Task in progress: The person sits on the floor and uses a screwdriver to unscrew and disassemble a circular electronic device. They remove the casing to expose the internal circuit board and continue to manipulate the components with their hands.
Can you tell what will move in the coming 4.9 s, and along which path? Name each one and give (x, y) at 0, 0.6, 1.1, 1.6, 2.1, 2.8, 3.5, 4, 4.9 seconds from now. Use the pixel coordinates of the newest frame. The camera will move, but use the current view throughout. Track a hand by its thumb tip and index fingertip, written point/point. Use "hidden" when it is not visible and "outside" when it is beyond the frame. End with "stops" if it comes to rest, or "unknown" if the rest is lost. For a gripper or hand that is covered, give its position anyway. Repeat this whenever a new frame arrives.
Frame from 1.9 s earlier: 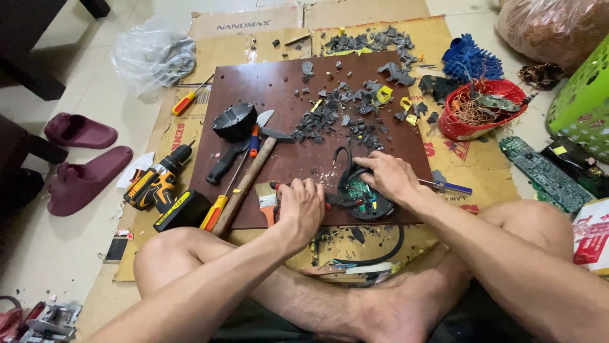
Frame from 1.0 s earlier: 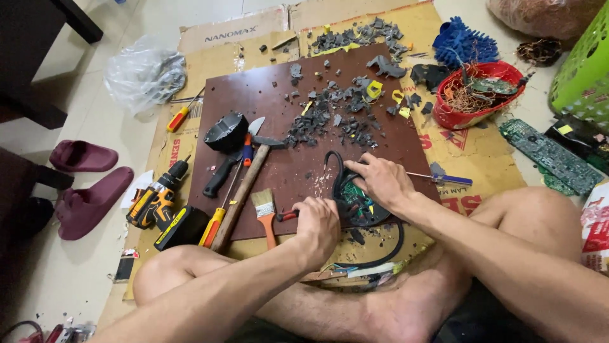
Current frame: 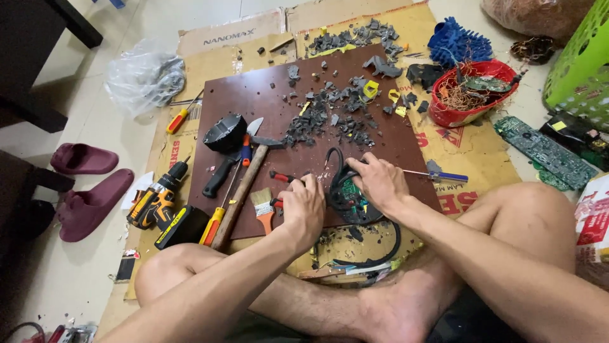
round black device with circuit board and cable: (358, 196) (359, 197) (359, 198) (361, 198) (360, 197) (363, 189) stops
red and black pliers: (303, 192) (311, 190) (311, 195) (313, 210) (310, 198) (315, 220) (317, 240) (276, 221) (246, 221)
left hand: (310, 192)/(308, 186) (322, 204)/(319, 190) (328, 199)/(318, 196) (327, 207)/(321, 213) (323, 198)/(318, 200) (337, 221)/(330, 224) (332, 247)/(330, 248) (287, 216)/(282, 222) (230, 213)/(223, 208)
right hand: (356, 176)/(351, 165) (356, 177)/(351, 164) (358, 178)/(351, 165) (359, 179)/(353, 164) (359, 177)/(354, 163) (367, 171)/(368, 155) (359, 208)/(353, 203) (475, 73)/(478, 79) (364, 177)/(370, 154)

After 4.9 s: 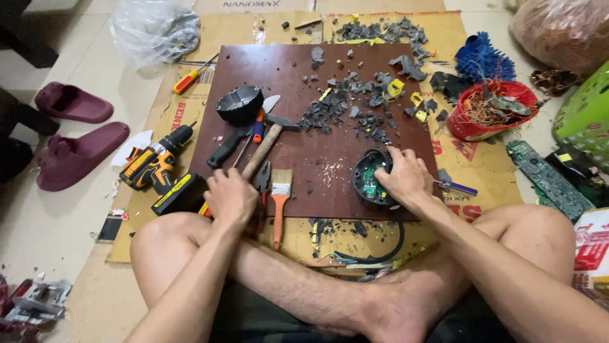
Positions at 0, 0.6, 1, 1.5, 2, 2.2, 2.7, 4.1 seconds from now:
round black device with circuit board and cable: (382, 180) (382, 179) (386, 180) (386, 177) (386, 177) (380, 183) (367, 185) (367, 184)
wooden-handled knife: (338, 267) (338, 267) (346, 265) (328, 221) (300, 185) (319, 189) (322, 201) (310, 201)
left hand: (243, 187)/(235, 180) (263, 188)/(261, 181) (322, 257)/(318, 250) (321, 231)/(318, 220) (305, 192)/(307, 197) (319, 194)/(318, 192) (325, 205)/(324, 216) (330, 201)/(311, 198)
right hand: (381, 171)/(389, 150) (378, 173)/(396, 156) (383, 171)/(401, 155) (384, 170)/(402, 153) (383, 169)/(401, 152) (378, 176)/(387, 149) (360, 176)/(361, 152) (364, 173)/(368, 148)

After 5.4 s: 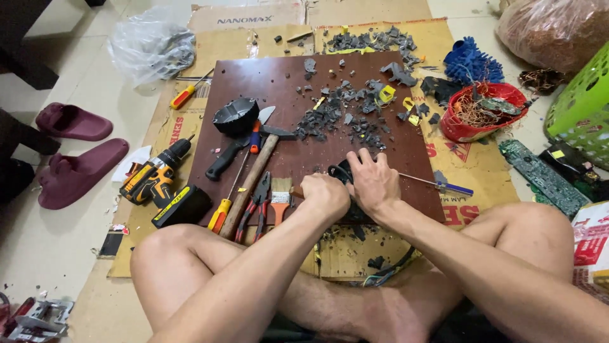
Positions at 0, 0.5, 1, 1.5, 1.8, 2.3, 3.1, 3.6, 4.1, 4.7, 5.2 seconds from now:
round black device with circuit board and cable: (360, 191) (358, 191) (358, 191) (358, 191) (359, 192) (359, 191) (371, 179) (370, 178) (372, 179) (377, 170) (375, 170)
wooden-handled knife: (325, 195) (321, 209) (325, 214) (323, 211) (322, 209) (299, 205) (256, 197) stops
blue-handled screwdriver: (440, 185) (440, 185) (440, 185) (440, 185) (440, 185) (440, 185) (428, 173) (343, 199) (319, 227) (327, 232) (329, 217)
left hand: (332, 184)/(329, 191) (335, 210)/(329, 219) (341, 209)/(339, 216) (336, 215)/(334, 229) (336, 205)/(329, 207) (333, 209)/(328, 212) (295, 197)/(286, 185) (340, 202)/(349, 213) (321, 230)/(325, 228) (328, 241)/(337, 230) (329, 219)/(338, 222)
right hand: (351, 184)/(353, 160) (353, 180)/(359, 157) (355, 182)/(360, 160) (353, 182)/(357, 159) (354, 183)/(358, 160) (354, 181)/(360, 160) (435, 186)/(439, 184) (357, 172)/(362, 178) (380, 179)/(396, 165) (387, 171)/(392, 143) (385, 170)/(389, 143)

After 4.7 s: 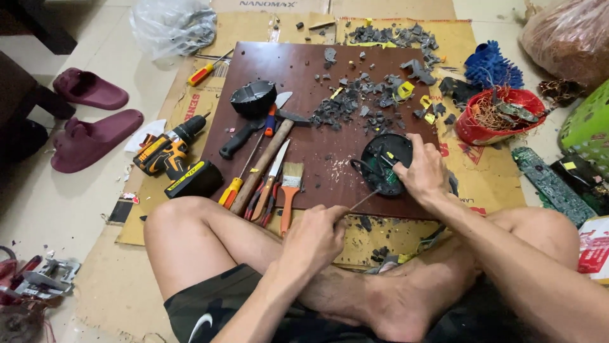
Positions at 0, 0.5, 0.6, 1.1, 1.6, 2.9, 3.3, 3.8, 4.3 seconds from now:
round black device with circuit board and cable: (389, 164) (387, 164) (388, 165) (387, 164) (394, 165) (381, 175) (379, 176) (384, 147) (380, 78)
blue-handled screwdriver: (343, 214) (345, 199) (349, 191) (359, 190) (364, 190) (351, 152) (350, 173) (301, 183) (290, 183)
left hand: (342, 223)/(349, 215) (343, 203)/(350, 208) (346, 197)/(350, 203) (360, 204)/(364, 202) (359, 208)/(365, 207) (348, 174)/(338, 173) (334, 177)/(333, 186) (300, 195)/(304, 185) (300, 194)/(304, 186)
right hand: (400, 164)/(407, 138) (397, 164)/(403, 138) (397, 165)/(402, 138) (395, 162)/(405, 137) (406, 163)/(417, 149) (389, 174)/(404, 157) (389, 173)/(403, 159) (390, 142)/(400, 144) (385, 97)/(393, 73)

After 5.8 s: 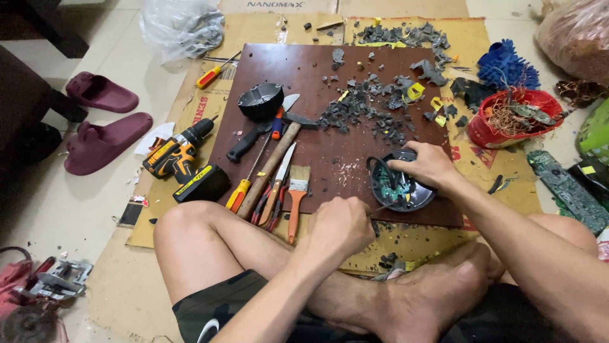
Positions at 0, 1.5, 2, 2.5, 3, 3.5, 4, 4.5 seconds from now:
round black device with circuit board and cable: (402, 182) (401, 186) (399, 185) (418, 168) (413, 177) (417, 181) stops
blue-handled screwdriver: (364, 215) (359, 201) (379, 204) (383, 191) (374, 192) (375, 195) (390, 191) (378, 213)
left hand: (361, 223)/(365, 222) (356, 207)/(359, 210) (380, 213)/(378, 216) (379, 204)/(378, 197) (378, 197)/(371, 200) (369, 202)/(371, 211) (383, 198)/(380, 203) (383, 218)/(385, 216)
right hand: (386, 167)/(398, 157) (395, 163)/(410, 156) (395, 161)/(410, 153) (434, 154)/(447, 155) (412, 148)/(410, 152) (415, 150)/(413, 158) (415, 153)/(413, 162) (419, 152)/(418, 158)

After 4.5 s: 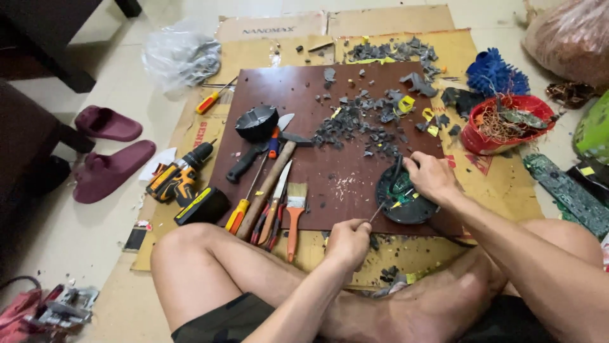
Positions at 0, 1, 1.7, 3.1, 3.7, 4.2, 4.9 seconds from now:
round black device with circuit board and cable: (407, 193) (399, 201) (389, 204) (391, 200) stops
blue-handled screwdriver: (366, 224) (383, 203) (350, 228) (339, 219) (333, 226) (358, 220) (302, 205)
left hand: (371, 229)/(374, 227) (380, 220)/(379, 223) (341, 245)/(347, 241) (338, 225)/(344, 222) (327, 239)/(337, 243) (355, 231)/(356, 235) (303, 224)/(304, 204)
right hand: (404, 161)/(405, 167) (398, 170)/(398, 178) (388, 170)/(391, 175) (391, 169)/(392, 174) (392, 170)/(393, 172) (396, 168)/(396, 173) (401, 167)/(401, 175)

